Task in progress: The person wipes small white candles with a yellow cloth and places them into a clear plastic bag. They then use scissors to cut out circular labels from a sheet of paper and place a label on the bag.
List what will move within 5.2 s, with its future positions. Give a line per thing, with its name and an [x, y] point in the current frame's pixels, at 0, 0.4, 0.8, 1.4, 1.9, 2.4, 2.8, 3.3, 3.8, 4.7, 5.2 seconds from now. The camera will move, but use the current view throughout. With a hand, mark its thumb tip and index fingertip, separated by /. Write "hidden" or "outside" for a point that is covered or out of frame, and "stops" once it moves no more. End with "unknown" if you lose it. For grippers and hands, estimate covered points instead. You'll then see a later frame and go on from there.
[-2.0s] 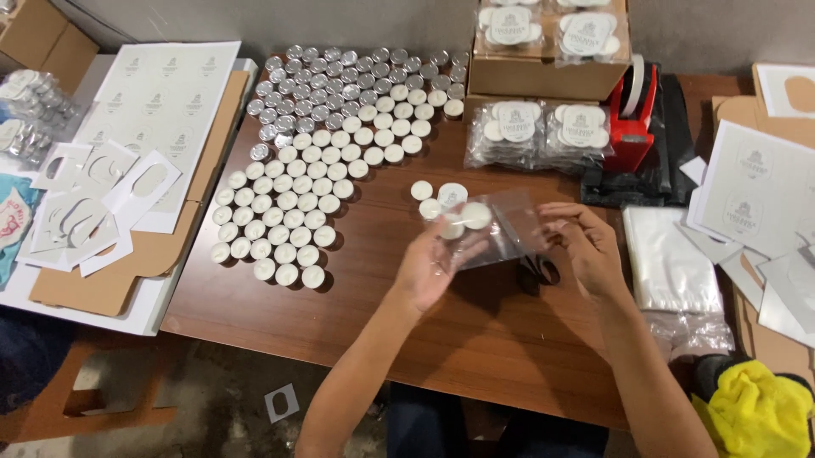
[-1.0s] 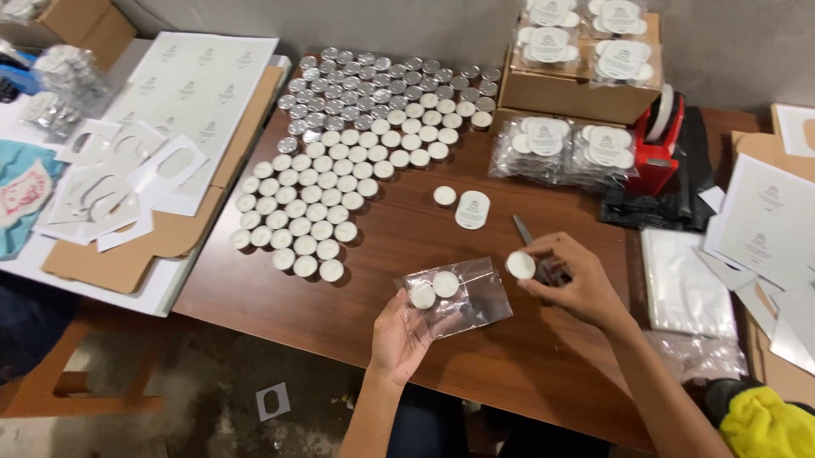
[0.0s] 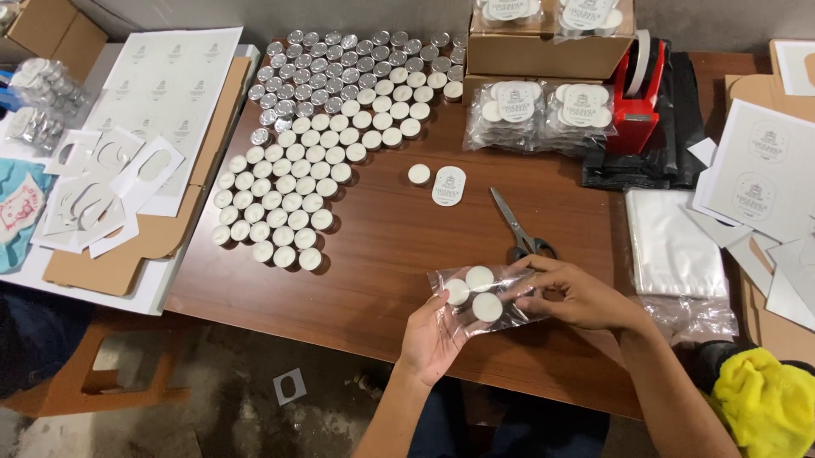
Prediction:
clear plastic bag of candles: [484, 299] [484, 302] [483, 308] [457, 296] [417, 286] [420, 290] [462, 299] [479, 301] [476, 299] [466, 283] [457, 284]
white tealight candle: [486, 307] [467, 321] [465, 328] [430, 319] [390, 314] [385, 315] [436, 321] [460, 320] stops
white tealight candle: [419, 174] [419, 174] [419, 174] [419, 174] [419, 174] [477, 235] [497, 293] [500, 307] [492, 301] [469, 295] [469, 293]
left hand: [451, 290]/[470, 270] [452, 293]/[472, 275] [458, 318]/[474, 282] [414, 299]/[443, 270] [372, 294]/[400, 269] [370, 293]/[403, 266] [416, 296]/[448, 271] [434, 299]/[463, 275] [433, 298]/[457, 272] [434, 303]/[440, 267] [441, 308]/[439, 276]
right hand: [519, 305]/[500, 301] [516, 308]/[484, 319] [519, 308]/[476, 315] [526, 281]/[504, 285] [420, 189]/[435, 156] [481, 254]/[478, 229] [511, 306]/[491, 287] [514, 317]/[507, 303] [517, 305]/[507, 298] [527, 290]/[516, 247] [478, 283]/[476, 273]

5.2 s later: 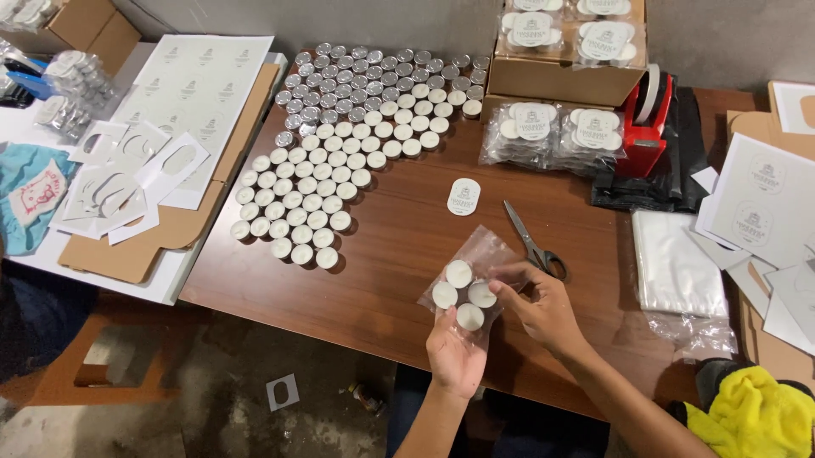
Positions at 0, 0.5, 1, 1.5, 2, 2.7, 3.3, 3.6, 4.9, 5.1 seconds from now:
clear plastic bag of candles: [471, 285] [443, 290] [443, 294] [458, 303] [463, 302] [460, 301] [470, 269] [506, 255] [543, 219] [521, 206]
white tealight candle: [470, 317] [433, 322] [432, 322] [446, 325] [450, 326] hidden hidden hidden hidden hidden
white tealight candle: [483, 294] [447, 300] [448, 302] [465, 308] hidden hidden hidden hidden hidden hidden
oval printed label: [463, 197] [465, 196] [496, 203] [489, 283] [475, 301] [461, 312] [472, 286] [505, 274] [545, 228] [525, 217]
left hand: [455, 307]/[453, 277] [402, 305]/[421, 275] [402, 303]/[425, 273] [422, 305]/[441, 277] [425, 305]/[446, 278] [436, 308]/[445, 278] [456, 289]/[447, 258] [480, 285]/[476, 255] [525, 213]/[529, 205] [504, 202]/[510, 199]
right hand: [492, 285]/[489, 276] [459, 208]/[472, 166] [502, 196]/[496, 186] [493, 276]/[509, 269] [507, 273]/[492, 286] [500, 287]/[476, 293] [492, 276]/[483, 268] [525, 257]/[517, 250] [568, 209]/[558, 211] [563, 213]/[556, 203]

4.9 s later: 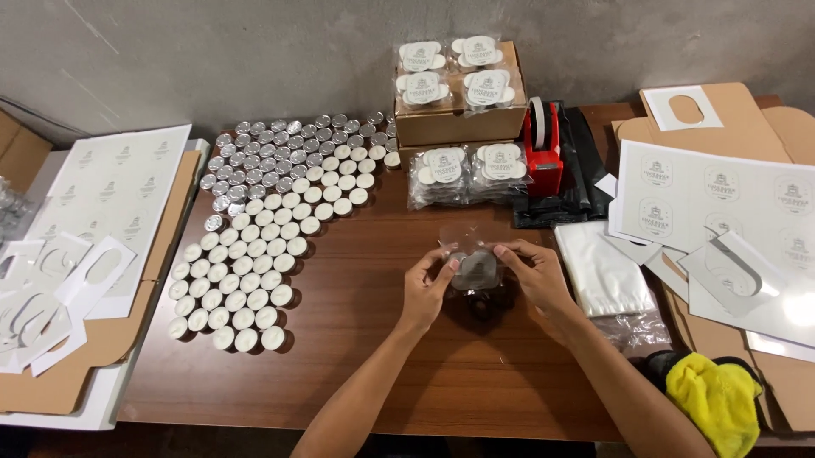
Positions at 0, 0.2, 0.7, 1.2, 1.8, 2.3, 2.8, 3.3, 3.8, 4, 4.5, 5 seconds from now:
clear plastic bag of candles: [472, 262] [451, 252] [434, 249] [453, 254] [450, 256] [446, 252] [461, 265] [470, 268] [469, 269] [470, 273] [466, 279] [475, 277]
oval printed label: [479, 268] [459, 260] [442, 256] [461, 265] [458, 268] [455, 262] [467, 275] [475, 275] [476, 281] [479, 286] [479, 280] [479, 275]
black-handled scissors: [484, 300] [484, 300] [510, 264] [521, 242] stops
left hand: [456, 260]/[458, 251] [435, 252]/[440, 248] [419, 245]/[422, 249] [433, 254]/[436, 257] [434, 254]/[434, 261] [431, 251]/[432, 255] [446, 261]/[449, 254] [448, 260]/[446, 256] [441, 266]/[445, 270] [441, 270]/[446, 278] [434, 265]/[441, 274] [471, 288]/[461, 251]
right hand: [491, 249]/[483, 253] [487, 254]/[481, 244] [503, 284]/[520, 266] [546, 211]/[555, 209] [557, 152]/[561, 159] [553, 157]/[560, 155] [486, 252]/[481, 250] [488, 252]/[485, 260] [495, 253]/[490, 255] [500, 257]/[492, 251] [479, 286]/[486, 268] [485, 280]/[487, 264]

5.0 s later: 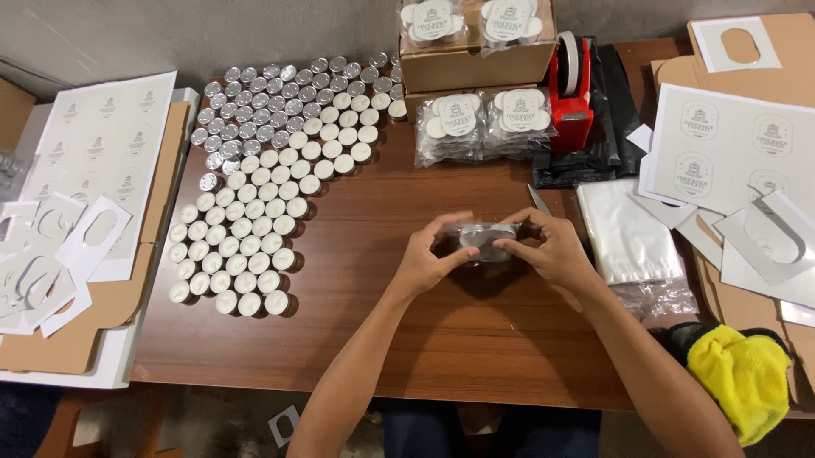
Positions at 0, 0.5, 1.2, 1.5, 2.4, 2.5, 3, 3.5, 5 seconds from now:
clear plastic bag of candles: [484, 242] [479, 235] [457, 227] [453, 226] [449, 223] [448, 223] [449, 221] [457, 227] [488, 272]
oval printed label: [489, 239] [489, 233] [467, 225] [465, 224] [458, 221] [458, 221] [457, 219] hidden hidden
piece of clear tape: hidden hidden hidden hidden [574, 113] [571, 115] [571, 134] [573, 136] [493, 252]
left hand: [479, 253]/[469, 213] [479, 243]/[470, 225] [459, 225]/[450, 217] [456, 224]/[447, 215] [451, 222]/[442, 210] [450, 222]/[442, 209] [449, 221]/[440, 208] [462, 233]/[454, 223] [492, 285]/[502, 290]
right hand: [495, 245]/[497, 227] [498, 236]/[503, 219] [575, 98]/[580, 102] [562, 96]/[578, 101] [584, 97]/[583, 100] [584, 102]/[585, 102] [577, 123]/[587, 122] [574, 134]/[588, 129] [487, 261]/[488, 263]

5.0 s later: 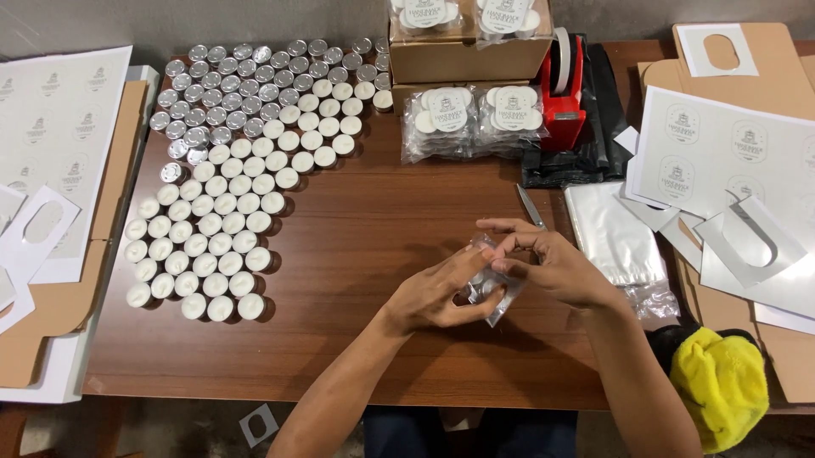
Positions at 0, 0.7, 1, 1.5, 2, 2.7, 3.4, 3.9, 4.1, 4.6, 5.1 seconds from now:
clear plastic bag of candles: [490, 280] [480, 275] [483, 255] [471, 246] [469, 236] [455, 104] [445, 104] stops
oval printed label: hidden hidden hidden [480, 241] [477, 231] [465, 98] [453, 100] stops
left hand: [492, 292]/[503, 298] [479, 284]/[487, 284] [476, 265]/[472, 247] [459, 235]/[455, 228] [433, 227]/[438, 221] [398, 218]/[411, 212] [403, 217]/[416, 211] [402, 216]/[414, 210] [401, 217]/[414, 212] [399, 219]/[414, 215] [397, 225]/[410, 219]
right hand: [489, 268]/[489, 269] [494, 265]/[487, 269] [484, 287]/[478, 239] [480, 242]/[482, 234] [482, 233]/[487, 218] [469, 94]/[489, 94] [440, 138]/[463, 100] [437, 149]/[447, 116] [433, 153]/[446, 117] [432, 161]/[448, 120] [487, 236]/[514, 209]

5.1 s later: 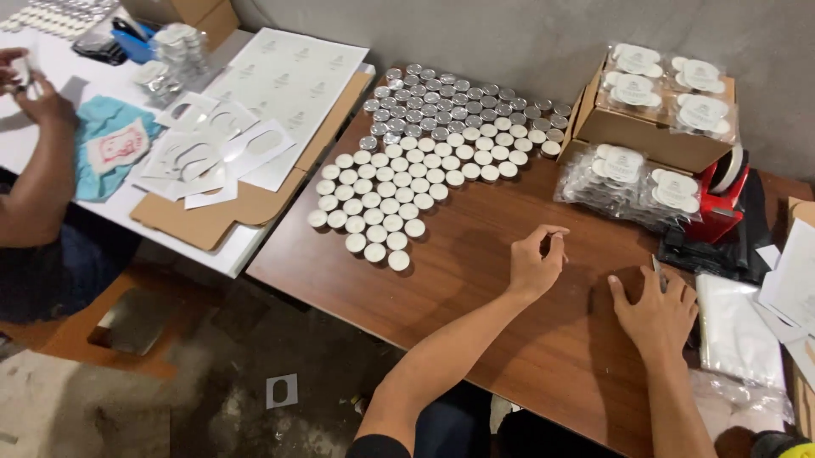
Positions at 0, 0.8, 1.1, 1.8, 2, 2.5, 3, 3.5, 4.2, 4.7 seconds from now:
black-handled scissors: [657, 270] [654, 285] [647, 286] [650, 307] [687, 313] [661, 304] stops
sheet of printed labels: [792, 280] [792, 280] [792, 280] [792, 280] [792, 280] [792, 280] outside outside [668, 230] [537, 185]
left hand: [558, 236]/[569, 236] [546, 236]/[558, 233] [541, 234]/[553, 231] [557, 245]/[570, 243] [559, 244]/[567, 241] [555, 245]/[562, 241] [561, 249]/[566, 245] [565, 253]/[574, 248] [630, 234]/[588, 209] [526, 212]/[510, 195]
right hand: [614, 282]/[645, 269] [646, 287]/[642, 281] [639, 290]/[632, 281] [645, 331]/[661, 328] [681, 330]/[679, 333] [666, 332]/[663, 331] outside outside outside [729, 337]/[742, 319]

